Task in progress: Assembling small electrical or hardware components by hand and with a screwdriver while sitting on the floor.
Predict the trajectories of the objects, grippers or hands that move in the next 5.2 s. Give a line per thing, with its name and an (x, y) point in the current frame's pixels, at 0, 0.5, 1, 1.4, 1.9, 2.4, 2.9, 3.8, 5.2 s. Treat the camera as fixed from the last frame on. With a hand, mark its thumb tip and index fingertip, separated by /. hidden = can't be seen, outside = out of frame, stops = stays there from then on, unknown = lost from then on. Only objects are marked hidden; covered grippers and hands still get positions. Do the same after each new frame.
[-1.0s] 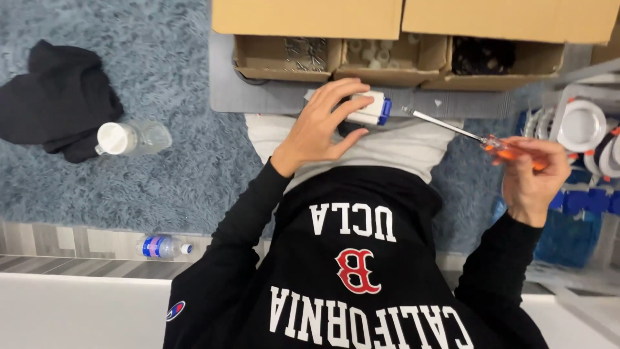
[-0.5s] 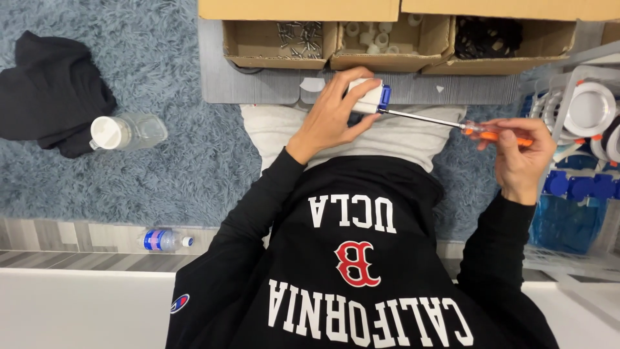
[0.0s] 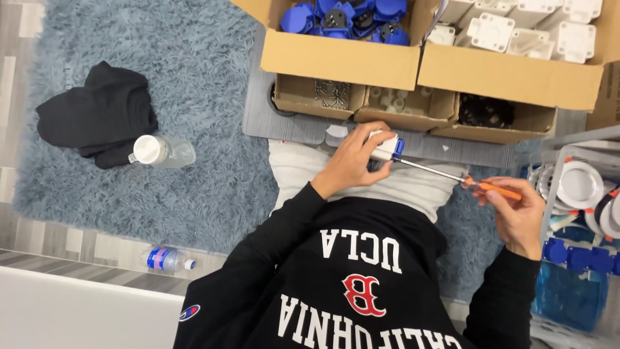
left hand: (387, 162)/(392, 133) (387, 163)/(390, 136) (387, 163)/(391, 136) (387, 163)/(391, 137) (388, 163)/(391, 137) (388, 163)/(391, 137) (388, 163)/(390, 137) (390, 163)/(392, 137) (402, 164)/(402, 141)
right hand: (490, 196)/(496, 184) (488, 190)/(486, 183) (490, 185)/(484, 182) (494, 181)/(480, 177) (485, 196)/(495, 175) (488, 197)/(500, 176) (492, 198)/(502, 183) (496, 192)/(497, 181) (506, 199)/(509, 188)

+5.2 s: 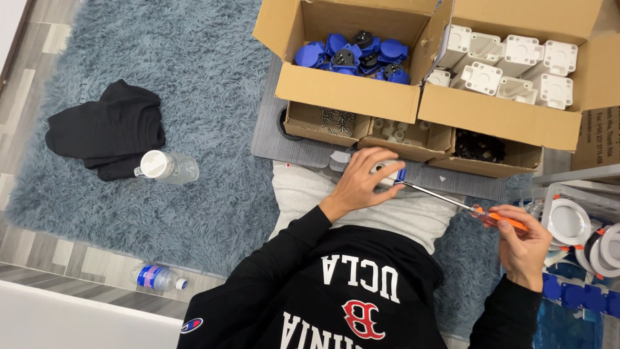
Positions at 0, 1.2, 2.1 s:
orange-handled screwdriver: (468, 207) (464, 220) (464, 227)
left hand: (402, 185)/(403, 164) (379, 210)/(381, 201) (380, 184)/(381, 178)
right hand: (500, 224)/(502, 213) (502, 231)/(504, 222) (502, 238)/(501, 230)

